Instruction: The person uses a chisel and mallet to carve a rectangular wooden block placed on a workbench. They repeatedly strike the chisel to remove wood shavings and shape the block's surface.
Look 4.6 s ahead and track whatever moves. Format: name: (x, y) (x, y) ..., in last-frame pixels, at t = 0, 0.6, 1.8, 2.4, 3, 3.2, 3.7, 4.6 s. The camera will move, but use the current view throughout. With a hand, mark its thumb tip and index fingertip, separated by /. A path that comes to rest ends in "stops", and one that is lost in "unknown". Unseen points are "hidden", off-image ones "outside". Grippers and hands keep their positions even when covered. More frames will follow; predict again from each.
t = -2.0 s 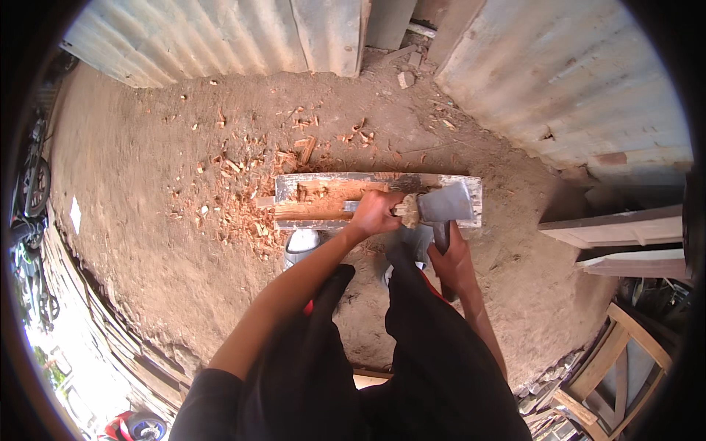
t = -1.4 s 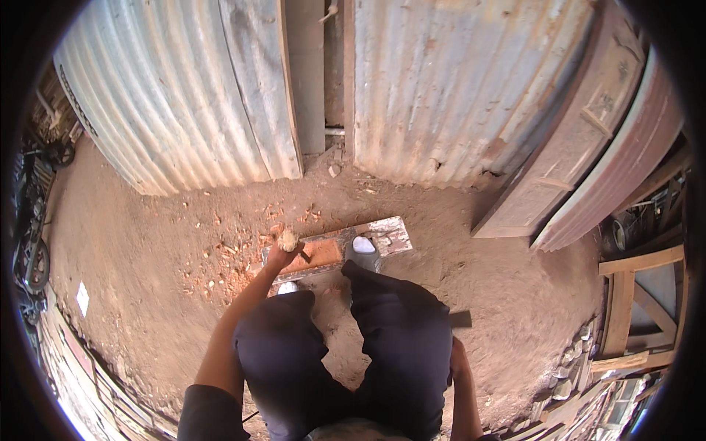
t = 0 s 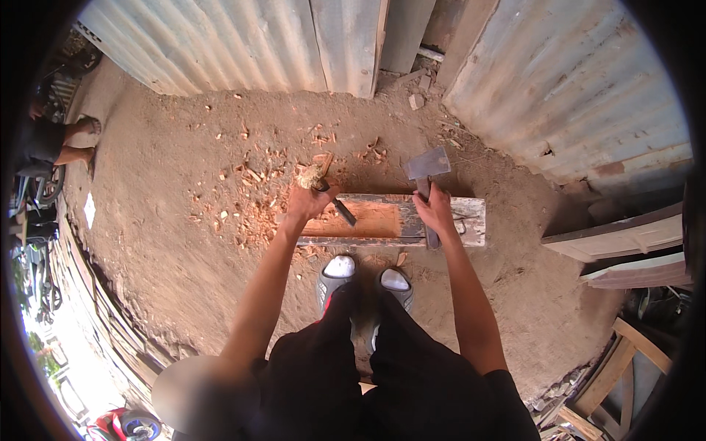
chisel with frayed wooden handle: (327, 195) (362, 218) (422, 255) (422, 242) (424, 254) (425, 249) (423, 238) (424, 239)
steel hatchet with dark handle: (426, 179) (453, 232) (464, 265) (466, 255) (502, 298) (501, 285) (480, 271) (467, 264)
left hand: (337, 190)/(332, 184) (363, 211)/(375, 203) (440, 271)/(437, 260) (440, 255)/(443, 240) (434, 265)/(440, 253) (438, 258)/(443, 245) (440, 249)/(443, 231) (440, 243)/(441, 234)
right hand: (413, 199)/(425, 188) (443, 256)/(447, 243) (455, 290)/(464, 273) (453, 297)/(455, 296) (463, 305)/(468, 297) (465, 293)/(478, 280) (464, 279)/(465, 282) (459, 270)/(459, 280)

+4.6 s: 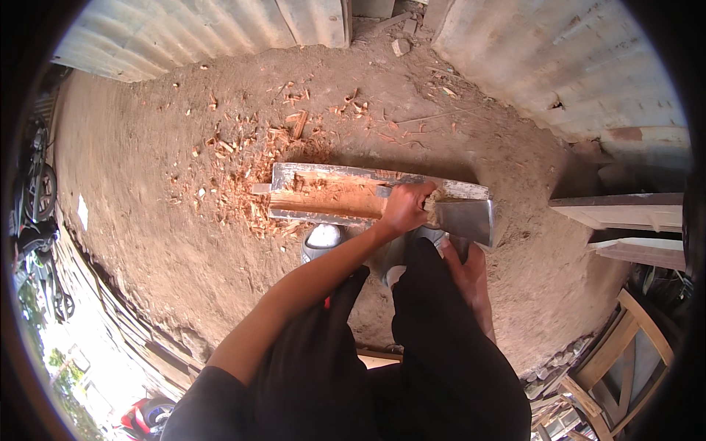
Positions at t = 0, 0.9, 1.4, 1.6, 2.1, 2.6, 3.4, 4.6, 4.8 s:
steel hatchet with dark handle: (462, 232) (483, 227) (486, 216) (471, 216) (489, 209) (475, 212) (491, 209) (472, 212) (481, 212)
left hand: (432, 205)/(432, 195) (432, 198)/(428, 191) (426, 196)/(428, 185) stops
right hand: (452, 239)/(454, 249) (455, 230)/(454, 246) (465, 223)/(463, 238) (457, 226)/(457, 241) (464, 218)/(462, 234) (464, 220)/(461, 237) (469, 214)/(468, 235) (454, 223)/(454, 239) (456, 220)/(456, 236)

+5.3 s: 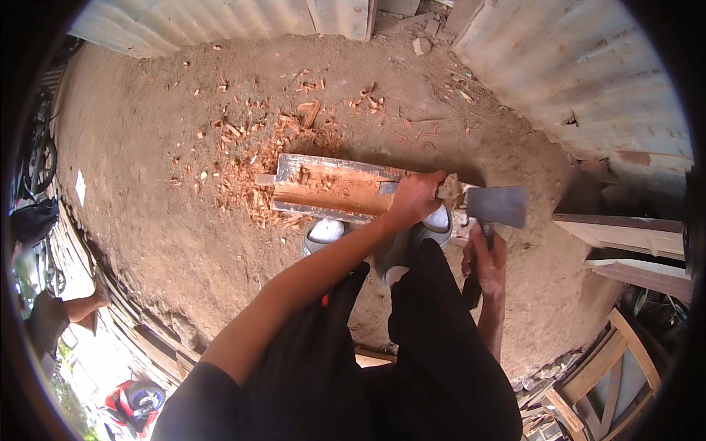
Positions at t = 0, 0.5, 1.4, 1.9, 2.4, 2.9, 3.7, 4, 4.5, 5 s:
chisel with frayed wooden handle: (424, 190) (425, 191) (427, 203) (423, 197) (418, 196) stops
steel hatchet with dark handle: (491, 218) (486, 223) (490, 240) (503, 235) (478, 226) (472, 229) (479, 224) (480, 225) (496, 229) (481, 225)
left hand: (438, 197)/(438, 182) (437, 200)/(440, 186) (436, 215)/(445, 201) (432, 205)/(432, 194) stops
right hand: (474, 226)/(469, 241) (470, 226)/(466, 242) (474, 247)/(467, 262) (476, 236)/(470, 253) (462, 233)/(461, 250) (462, 234)/(459, 250) (465, 234)/(461, 247) (468, 231)/(462, 248) (476, 228)/(467, 244) (467, 227)/(460, 245)

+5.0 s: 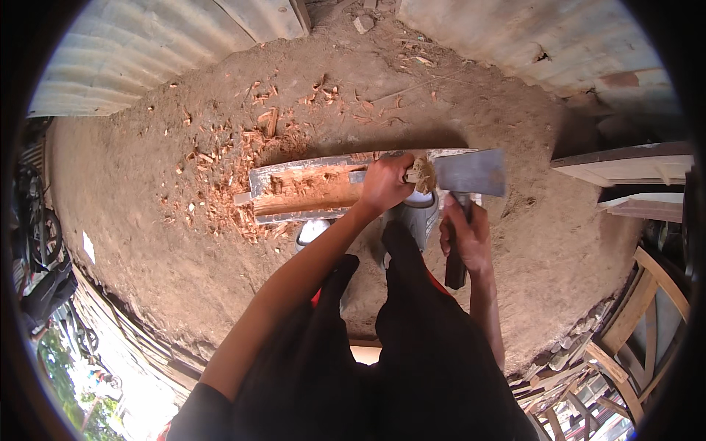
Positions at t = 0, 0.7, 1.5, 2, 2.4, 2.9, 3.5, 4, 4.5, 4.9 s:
steel hatchet with dark handle: (466, 190) (473, 190) (457, 189) (476, 184) (465, 190) (470, 177) (457, 183) (495, 176) (457, 185) (462, 181)
right hand: (449, 195)/(448, 217) (454, 201)/(453, 216) (438, 201)/(440, 215) (450, 197)/(451, 213) (450, 197)/(448, 216) (453, 189)/(454, 209) (441, 194)/(446, 212) (460, 186)/(459, 207) (441, 196)/(446, 214) (444, 193)/(448, 214)

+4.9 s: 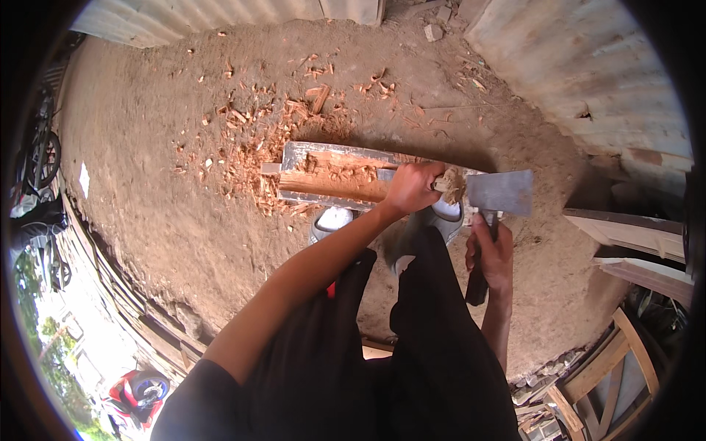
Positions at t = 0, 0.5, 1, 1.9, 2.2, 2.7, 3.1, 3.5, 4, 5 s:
chisel with frayed wooden handle: (424, 181) (422, 180) (423, 179) (401, 178) (419, 192) (431, 191) stops
steel hatchet with dark handle: (494, 207) (485, 211) (512, 210) (463, 200) (496, 219) (507, 225) (496, 222) (505, 222) (507, 226) (490, 213)
left hand: (434, 187)/(438, 174) (436, 188)/(441, 175) (434, 186)/(440, 173) (422, 187)/(424, 175) (434, 203)/(440, 188) (442, 199)/(453, 178) (446, 196)/(449, 183) (437, 195)/(447, 180) (444, 192)/(445, 178) (443, 196)/(446, 182)
right hand: (476, 214)/(474, 234) (476, 214)/(470, 230) (485, 211)/(478, 230) (450, 215)/(453, 232) (480, 226)/(477, 242) (493, 233)/(486, 250) (477, 227)/(477, 242) (479, 224)/(476, 239) (481, 233)/(479, 246) (477, 220)/(473, 234)

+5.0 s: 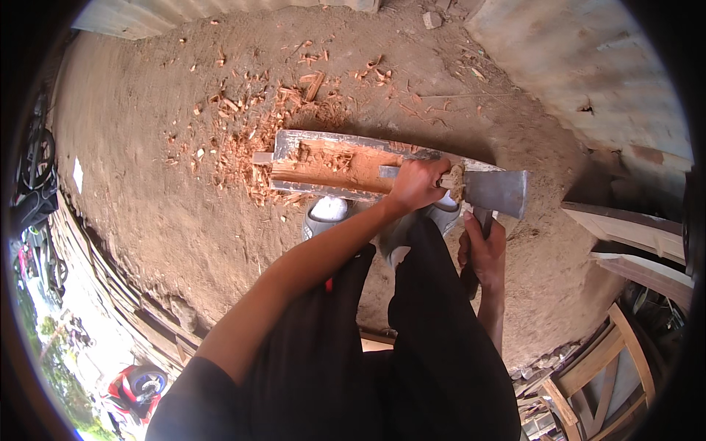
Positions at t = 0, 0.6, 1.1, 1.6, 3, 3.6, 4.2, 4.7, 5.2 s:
steel hatchet with dark handle: (489, 205) (488, 215) (508, 215) (480, 209) (508, 218) (500, 220) (510, 218) (481, 213) (497, 217)
right hand: (475, 212)/(471, 226) (472, 224)/(469, 239) (479, 220)/(476, 234) (469, 218)/(467, 234) (478, 219)/(474, 231) (469, 223)/(467, 235) (483, 220)/(476, 238) (465, 227)/(465, 240) (465, 219)/(464, 236)

